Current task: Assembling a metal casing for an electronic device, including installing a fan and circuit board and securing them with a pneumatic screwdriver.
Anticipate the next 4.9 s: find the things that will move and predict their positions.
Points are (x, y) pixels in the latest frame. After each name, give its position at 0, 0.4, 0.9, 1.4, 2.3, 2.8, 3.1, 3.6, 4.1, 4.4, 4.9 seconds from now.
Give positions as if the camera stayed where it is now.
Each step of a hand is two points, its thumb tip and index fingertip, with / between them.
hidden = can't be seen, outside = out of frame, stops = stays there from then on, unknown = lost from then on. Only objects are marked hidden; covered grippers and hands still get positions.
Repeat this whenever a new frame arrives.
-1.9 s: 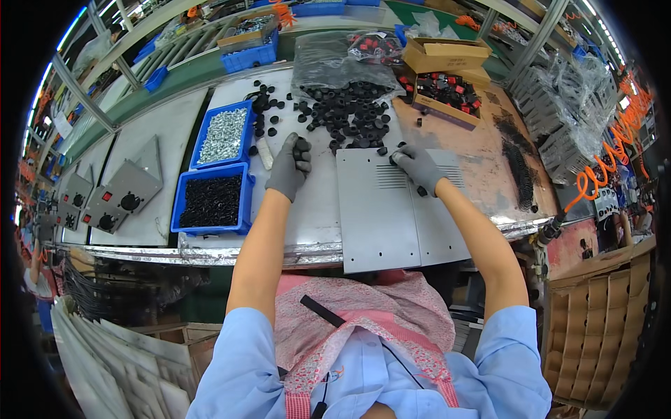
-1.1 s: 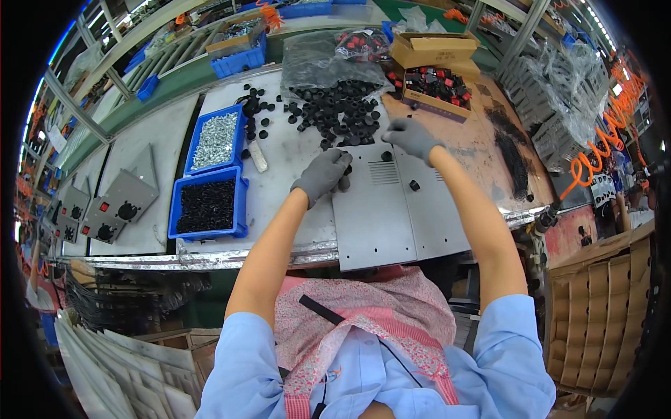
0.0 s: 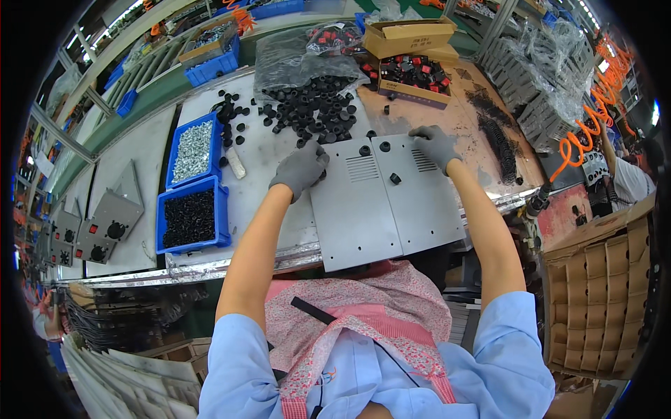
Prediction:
black rubber foot: (395, 179) (395, 179) (395, 179) (400, 183) (395, 203) stops
black rubber foot: (322, 175) (329, 172) (332, 172) (358, 191) (369, 219) stops
black rubber foot: hidden hidden hidden hidden (340, 205) (338, 211) (336, 216) (334, 223) stops
left hand: (323, 157)/(320, 156) (319, 159)/(318, 160) (333, 181)/(329, 170) (361, 198)/(356, 192) (333, 202)/(338, 192) (342, 217)/(340, 204) (364, 201)/(361, 174) (211, 158)/(209, 161) (209, 146)/(208, 144) (211, 145)/(206, 152) (196, 149)/(188, 142)
right hand: (418, 140)/(414, 130) (416, 141)/(416, 134) (397, 162)/(401, 160) (397, 182)/(395, 177) (423, 203)/(422, 198) (420, 184)/(417, 182) (344, 214)/(336, 196) (341, 99)/(340, 96) (532, 205)/(532, 200) (549, 186)/(544, 182) (541, 192)/(543, 186)

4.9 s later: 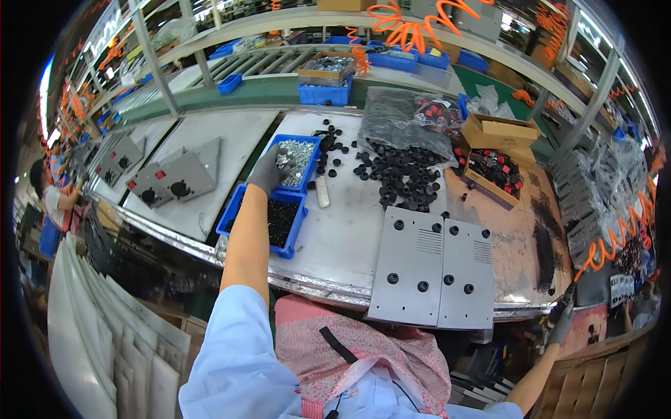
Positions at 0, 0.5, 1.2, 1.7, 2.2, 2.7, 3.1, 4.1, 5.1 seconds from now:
pneumatic screwdriver: (560, 309) (582, 302) (568, 335) (517, 344) (519, 343) (509, 322) (469, 251) (416, 173) (516, 318)
handful of silver screws: (283, 160) (288, 162) (289, 163) (397, 292) hidden hidden hidden hidden (404, 287)
left hand: (289, 161)/(284, 152) (283, 150)/(289, 149) (286, 152)/(293, 153) (411, 271)/(419, 272) (435, 264)/(437, 282) (416, 251)/(413, 245) (401, 227)/(394, 215) (398, 221)/(392, 210) (412, 263)/(420, 274)
right hand: (567, 305)/(570, 301) (571, 303)/(584, 293) (564, 335)/(582, 294) (509, 347)/(526, 311) (501, 358)/(525, 310) (502, 326)/(523, 289) (461, 241)/(476, 217) (405, 184)/(406, 174) (493, 321)/(510, 285)

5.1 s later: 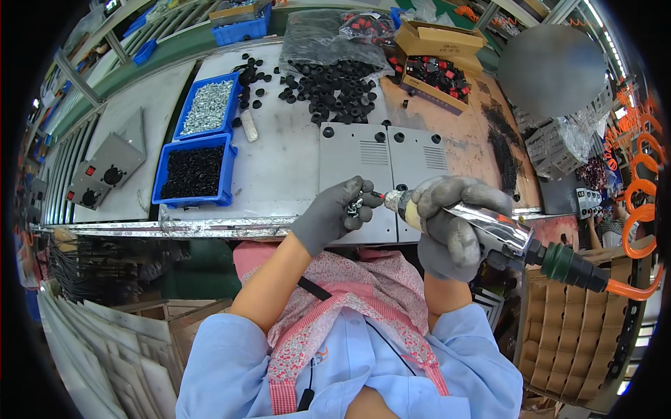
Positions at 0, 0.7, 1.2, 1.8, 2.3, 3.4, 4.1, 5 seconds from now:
pneumatic screwdriver: (493, 230) (482, 232) (498, 204) (428, 102) (423, 102) (510, 225) (516, 239) (512, 238)
handful of silver screws: (354, 206) (361, 214) hidden hidden hidden (374, 192) (373, 209) hidden
left hand: (357, 179)/(369, 189) (368, 181)/(386, 199) (376, 139)/(367, 126) (386, 143)/(380, 137) (386, 141)/(379, 137) (380, 171)/(390, 173) (389, 183)/(398, 184) (396, 172)/(405, 187)
right hand: (459, 233)/(474, 188) (454, 242)/(465, 193) (477, 209)/(490, 166) (403, 100)/(408, 88) (399, 101)/(401, 91) (479, 223)/(504, 190) (498, 249)/(509, 200) (494, 253)/(511, 206)

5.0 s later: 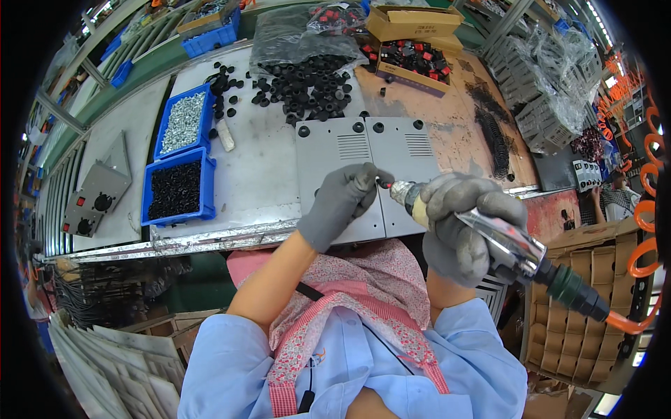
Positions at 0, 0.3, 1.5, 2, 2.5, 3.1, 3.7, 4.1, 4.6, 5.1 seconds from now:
pneumatic screwdriver: (497, 237) (517, 223) (415, 86) (488, 188) (505, 222) (527, 230) (526, 238) (544, 222) (485, 119) (460, 90)
left hand: (371, 167)/(385, 180) (374, 136)/(363, 115) (378, 136)/(374, 128) (355, 103)/(356, 104) (361, 145)/(371, 151) (389, 168)/(398, 181) (402, 163)/(415, 191) (415, 133)/(407, 121) (422, 133)/(416, 128) (423, 133)/(417, 130)
right hand: (477, 255)/(495, 200) (498, 232)/(519, 186) (387, 87)/(392, 80) (450, 175)/(464, 150) (477, 220)/(489, 186) (507, 231)/(519, 192) (502, 244)/(517, 204) (524, 221)/(536, 189) (461, 105)/(467, 98) (440, 89)/(442, 84)

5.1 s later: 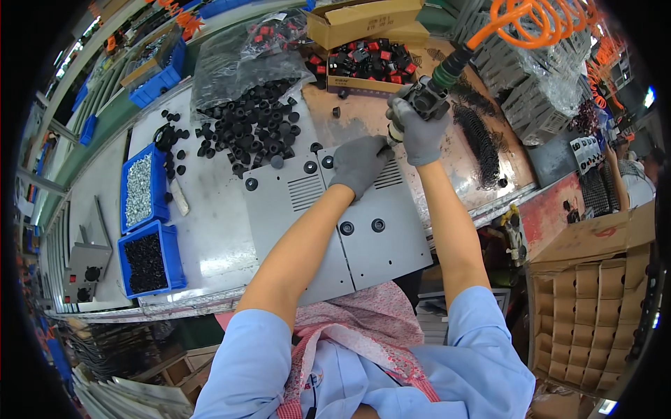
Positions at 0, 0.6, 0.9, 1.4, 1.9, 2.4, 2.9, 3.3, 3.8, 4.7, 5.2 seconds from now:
pneumatic screwdriver: (426, 98) (518, 300) (500, 366) (449, 394) (459, 396) (521, 347) (502, 280) (501, 255) (505, 366) (456, 388) (457, 388)
handful of silver screws: hidden (357, 142) (361, 236) hidden hidden hidden hidden hidden (371, 244) (348, 302) hidden
black rubber foot: (379, 225) (379, 225) (379, 225) (379, 225) (379, 225) (398, 230) (424, 258) (421, 263) (417, 272) stops
left hand: (391, 153)/(384, 148) (357, 123)/(367, 124) (350, 214)/(372, 214) (343, 271)/(364, 294) (360, 280)/(377, 284) (396, 235)/(393, 223) (424, 261)/(422, 247) (426, 260)/(424, 248) (356, 213)/(388, 216) (354, 274)/(373, 286) (353, 269)/(381, 282)
right hand: (399, 102)/(402, 95) (477, 296)/(496, 248) (478, 376)/(500, 337) (427, 399)/(445, 368) (441, 401)/(464, 380) (507, 342)/(530, 312) (470, 262)/(482, 246) (462, 243)/(475, 233) (488, 368)/(515, 334) (426, 392)/(453, 352) (430, 389)/(453, 358)

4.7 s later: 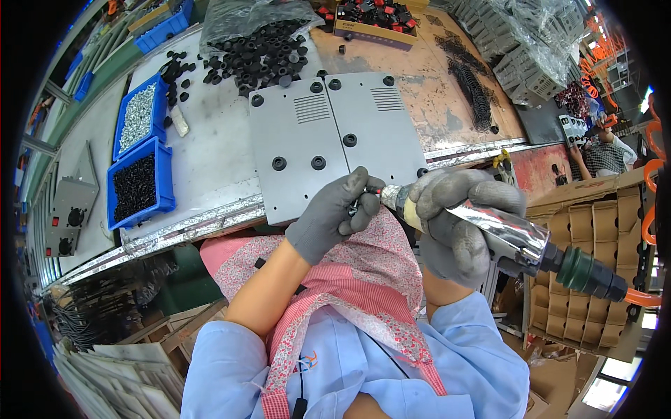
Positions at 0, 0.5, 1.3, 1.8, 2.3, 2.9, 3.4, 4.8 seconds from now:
pneumatic screwdriver: (503, 233) (503, 234) (525, 221) (484, 197) (445, 181) (496, 199) (500, 219) (480, 216)
handful of silver screws: (353, 207) hidden hidden hidden hidden hidden (339, 189) hidden
black rubber foot: (349, 139) (349, 139) (349, 140) (362, 185) stops
left hand: (361, 171)/(378, 192) (360, 168)/(387, 187) (355, 144)/(341, 126) (365, 195)/(362, 181) (369, 201)/(369, 185) (346, 145)/(350, 147) (332, 163)/(358, 168) (324, 169)/(314, 156)
right hand: (470, 246)/(489, 185) (472, 247)/(491, 191) (510, 231)/(529, 174) (453, 202)/(460, 154) (395, 181)/(410, 151) (471, 212)/(481, 148) (474, 238)/(498, 171) (457, 230)/(472, 168)

